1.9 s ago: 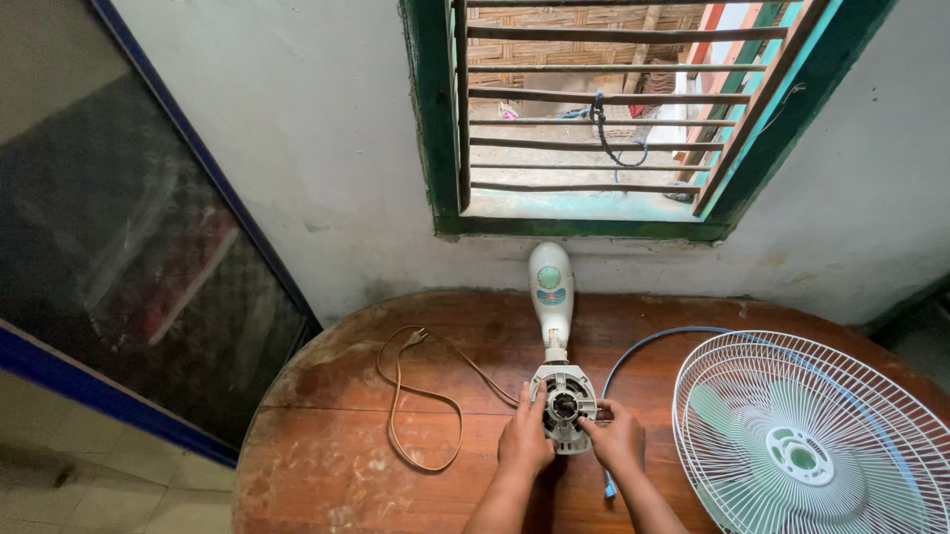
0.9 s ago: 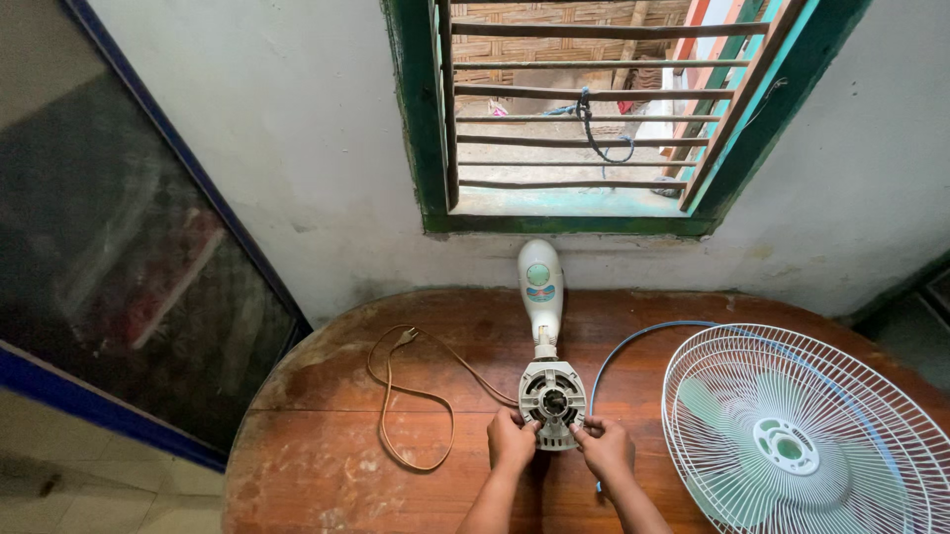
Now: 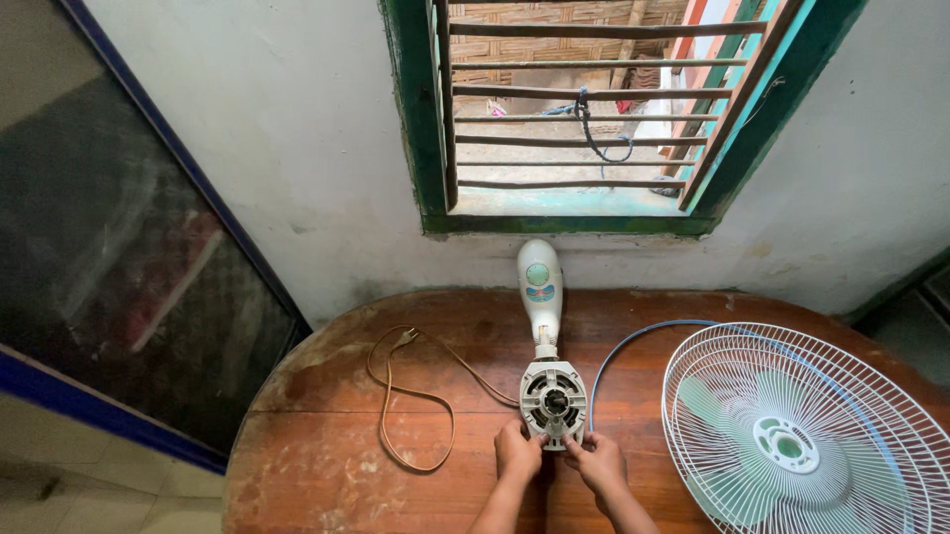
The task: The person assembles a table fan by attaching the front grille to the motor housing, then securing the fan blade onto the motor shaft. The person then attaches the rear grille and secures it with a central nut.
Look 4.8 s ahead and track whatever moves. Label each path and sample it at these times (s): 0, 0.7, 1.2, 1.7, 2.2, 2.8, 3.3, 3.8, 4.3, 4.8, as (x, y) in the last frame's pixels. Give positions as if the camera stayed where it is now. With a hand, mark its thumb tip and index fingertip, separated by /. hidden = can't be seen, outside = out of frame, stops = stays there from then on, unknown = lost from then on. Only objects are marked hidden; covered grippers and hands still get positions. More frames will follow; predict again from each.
left hand: (545, 435)/(529, 433) (538, 425)/(524, 421) (537, 426)/(523, 425) (536, 417)/(525, 387) (534, 418)/(524, 392) (528, 398)/(522, 387) (526, 398)/(519, 384) (528, 385)/(522, 372) (528, 384)/(525, 369) (534, 383)/(531, 358)
right hand: (564, 436)/(567, 438) (574, 424)/(582, 419) (572, 425)/(584, 419) (573, 415)/(585, 404) (573, 417)/(582, 404) (577, 396)/(585, 396) (580, 396)/(587, 394) (577, 387)/(583, 382) (579, 388)/(582, 384) (569, 381)/(573, 359)

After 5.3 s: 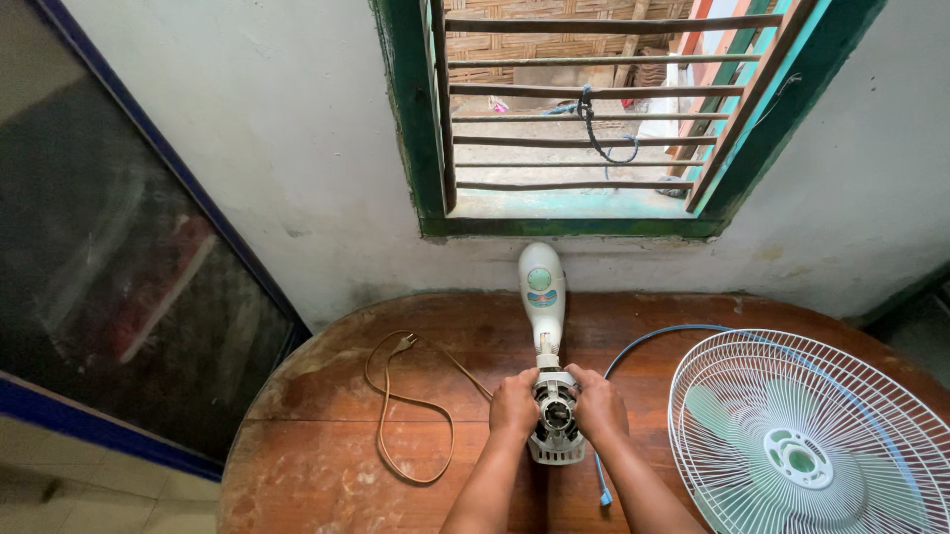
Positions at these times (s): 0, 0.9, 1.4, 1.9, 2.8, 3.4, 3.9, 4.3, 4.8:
left hand: (527, 390)/(539, 369) (532, 374)/(532, 370) (530, 379)/(525, 370) (527, 393)/(526, 379) (533, 410)/(519, 388) (537, 406)/(518, 387) (537, 409)/(522, 386) (543, 431)/(525, 404) (542, 430)/(528, 407)
right hand: (573, 387)/(568, 370) (570, 376)/(564, 373) (573, 376)/(569, 372) (579, 396)/(574, 382) (580, 405)/(580, 390) (573, 411)/(581, 396) (574, 412)/(586, 401) (574, 430)/(586, 414) (573, 431)/(586, 413)

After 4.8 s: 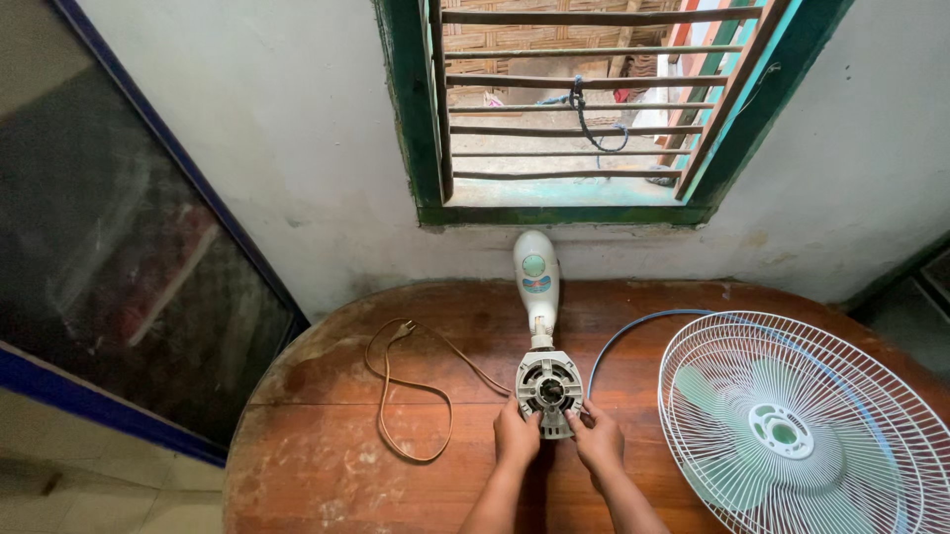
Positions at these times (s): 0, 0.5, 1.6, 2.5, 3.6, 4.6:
left hand: (538, 412)/(524, 391) (541, 423)/(509, 369) (542, 429)/(509, 388) (543, 432)/(535, 419) (545, 429)/(534, 429) (531, 414)/(520, 415)
right hand: (567, 413)/(579, 396) (554, 406)/(565, 378) (562, 414)/(573, 405) (562, 425)/(566, 428) (554, 429)/(557, 421) (569, 415)/(574, 414)

